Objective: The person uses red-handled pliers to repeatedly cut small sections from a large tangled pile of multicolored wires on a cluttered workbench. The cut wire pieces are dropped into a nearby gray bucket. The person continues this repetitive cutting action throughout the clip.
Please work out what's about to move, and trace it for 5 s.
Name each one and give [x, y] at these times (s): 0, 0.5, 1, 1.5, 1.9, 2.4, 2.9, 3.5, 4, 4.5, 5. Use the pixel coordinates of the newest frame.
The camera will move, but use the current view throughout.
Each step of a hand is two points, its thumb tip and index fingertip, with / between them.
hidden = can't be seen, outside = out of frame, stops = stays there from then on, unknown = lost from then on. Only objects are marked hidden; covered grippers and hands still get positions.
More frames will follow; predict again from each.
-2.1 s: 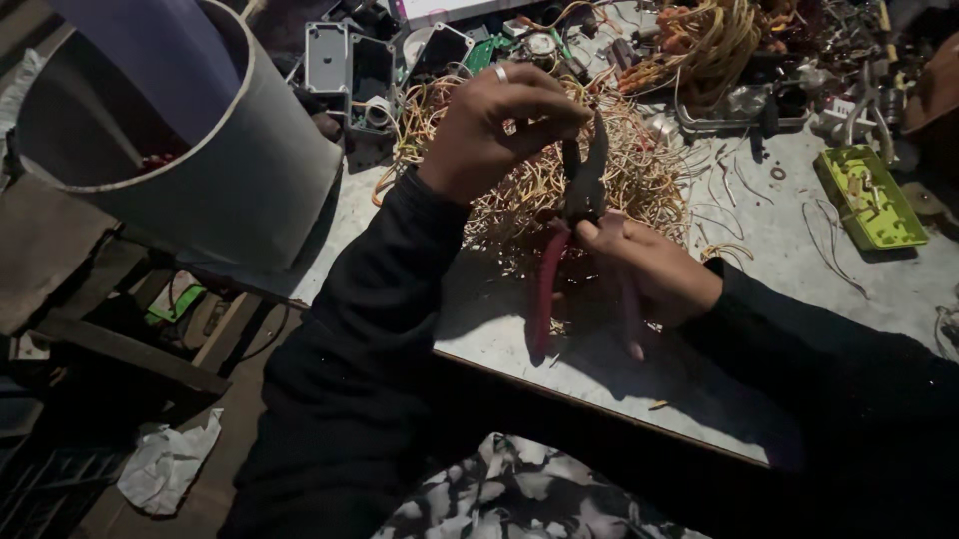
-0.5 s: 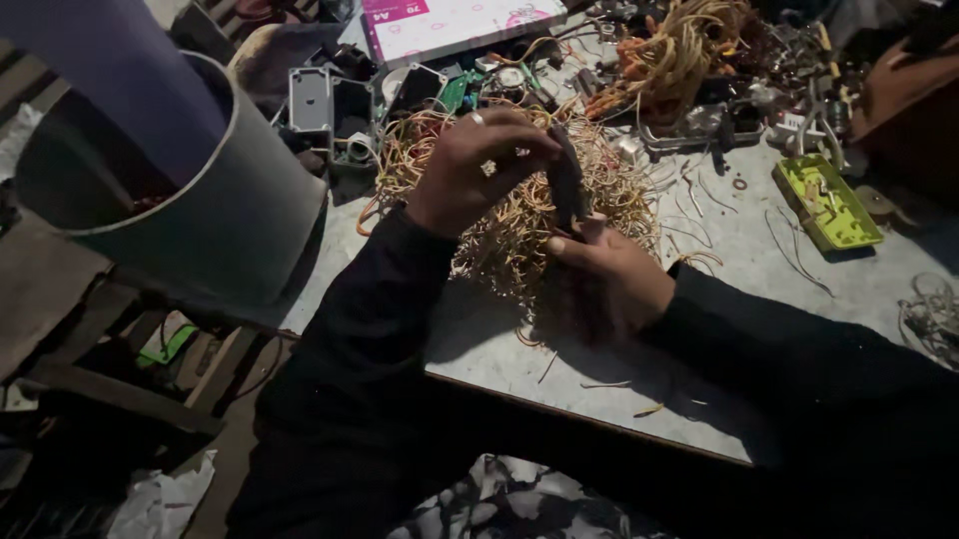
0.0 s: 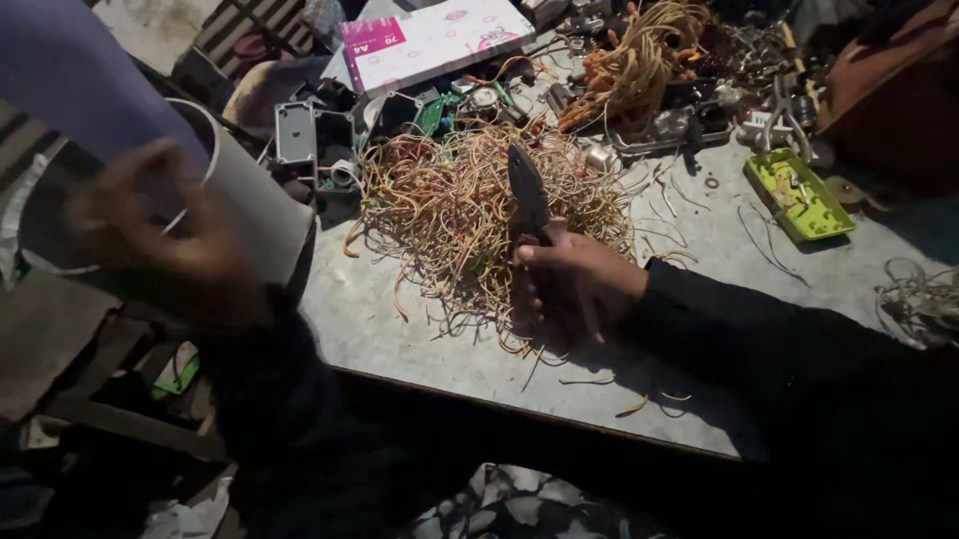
red-handled pliers: [541, 234] [533, 238] [540, 249] [537, 248] [531, 255] [528, 257] [529, 253] [533, 250] [535, 249] [544, 252] [532, 249]
short thin wire piece: hidden hidden hidden [486, 101] [463, 132] [511, 167] [513, 186] [514, 176] [518, 188] [521, 197] hidden
left hand: [187, 167]/[179, 156] [425, 122]/[427, 105] [487, 155]/[495, 134] [485, 116]/[482, 99] [465, 141]/[457, 127] [501, 179]/[504, 158] [506, 190]/[510, 174] [504, 186]/[510, 170] [508, 197]/[516, 183] [514, 209]/[516, 192] [398, 166]/[396, 144]
right hand: [526, 252]/[530, 264] [524, 240]/[508, 265] [530, 252]/[512, 274] [534, 249]/[513, 265] [528, 255]/[509, 278] [531, 254]/[510, 278] [531, 258]/[503, 269] [529, 251]/[495, 249] [535, 249]/[523, 276] [524, 261]/[525, 274] [521, 264]/[515, 277]

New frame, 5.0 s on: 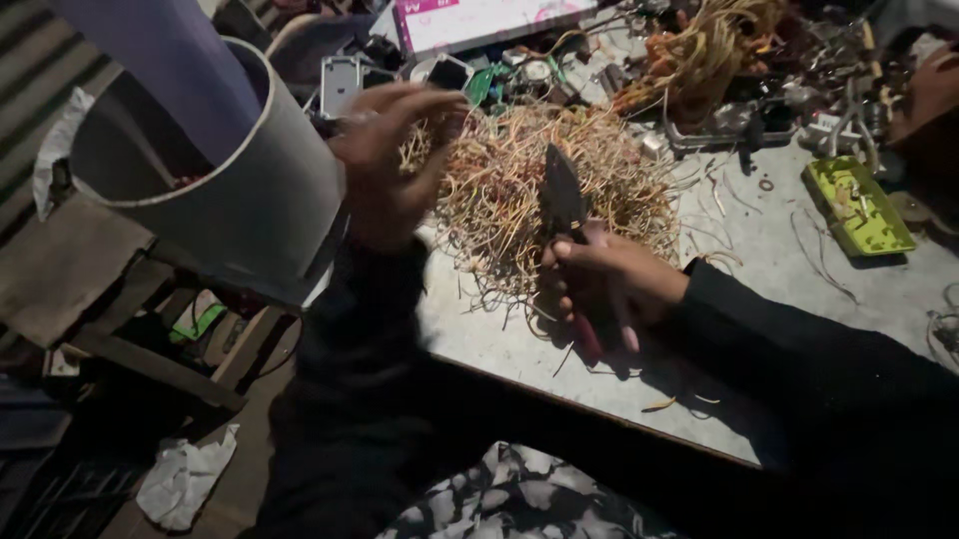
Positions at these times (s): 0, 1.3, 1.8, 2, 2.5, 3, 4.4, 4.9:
short orange wire piece: hidden hidden hidden hidden [498, 95] [503, 68] [512, 82] [561, 105]
left hand: [448, 136]/[449, 112] [553, 137]/[549, 117] [478, 59]/[486, 57] [478, 59]/[487, 64] [498, 93]/[490, 89] [501, 77]/[493, 79] [498, 90]/[508, 75] [543, 112]/[550, 86]
right hand: [562, 250]/[552, 262] [556, 268]/[541, 274] [552, 265]/[537, 274] [553, 266]/[536, 274] [554, 266]/[538, 271] [554, 263]/[536, 271] [565, 254]/[526, 260] [571, 240]/[535, 244]

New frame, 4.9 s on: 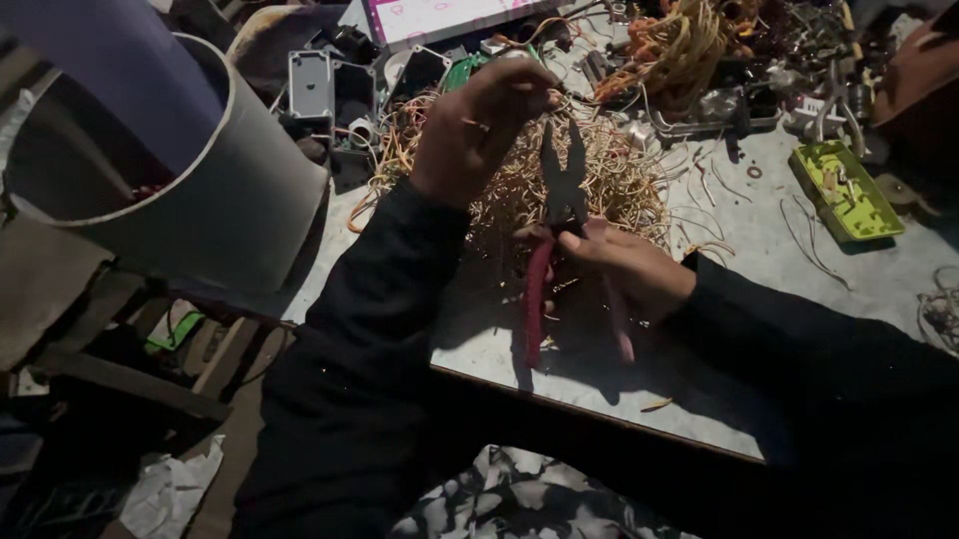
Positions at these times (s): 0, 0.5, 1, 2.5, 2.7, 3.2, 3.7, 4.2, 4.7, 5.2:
red-handled pliers: [568, 232] [570, 232] [571, 229] [597, 209] [598, 213] [588, 217] [588, 213] [576, 208] [572, 212] [574, 218]
short orange wire piece: [557, 91] [563, 100] [565, 115] [575, 146] [575, 148] [571, 148] [563, 142] [557, 137] [554, 145] [554, 144]
left hand: [539, 99]/[547, 71] [549, 122]/[557, 104] [551, 121]/[559, 115] [565, 161]/[568, 144] [565, 163]/[567, 145] [563, 162]/[564, 143] [561, 147]/[551, 139] [554, 145]/[544, 134] [557, 154]/[540, 142] [553, 155]/[544, 144]
right hand: [567, 233]/[528, 237] [572, 234]/[531, 239] [570, 235]/[551, 262] [574, 241]/[564, 207] [568, 240]/[572, 238] [572, 226]/[559, 228] [585, 224]/[556, 221] [567, 248]/[552, 213] [572, 247]/[556, 215] [573, 228]/[559, 233]

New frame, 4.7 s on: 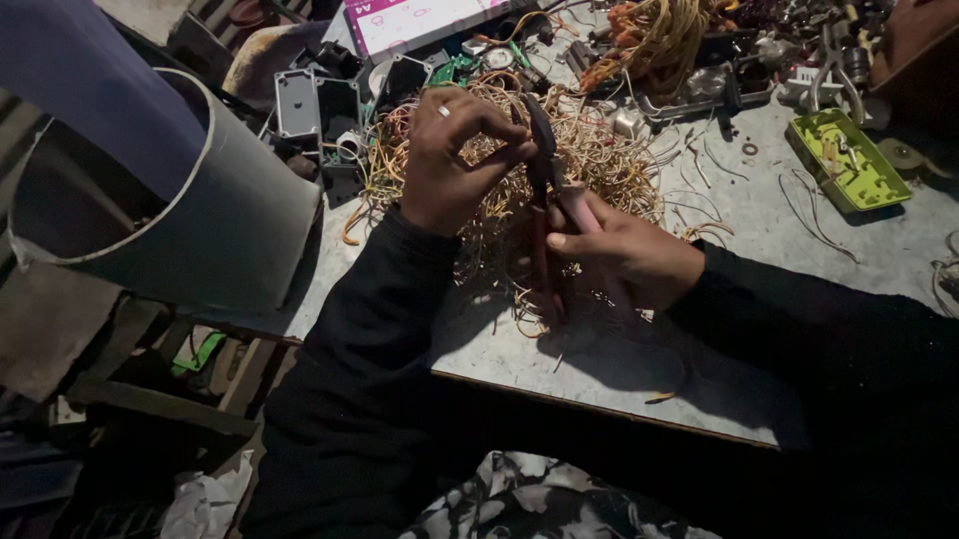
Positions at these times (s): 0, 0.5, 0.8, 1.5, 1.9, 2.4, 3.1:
red-handled pliers: [557, 205] [560, 211] [566, 213] [554, 211] [550, 219] stops
left hand: [534, 149]/[516, 138] [531, 150]/[519, 141] [540, 158]/[523, 140] [534, 159]/[519, 136] [521, 163]/[513, 143] [503, 179]/[502, 163] [499, 144]/[502, 129]
right hand: [558, 241]/[543, 210] [558, 221]/[548, 228] [553, 226]/[543, 234] [537, 238]/[528, 236] [542, 240]/[525, 230] [538, 245]/[529, 264] [546, 244]/[528, 229]

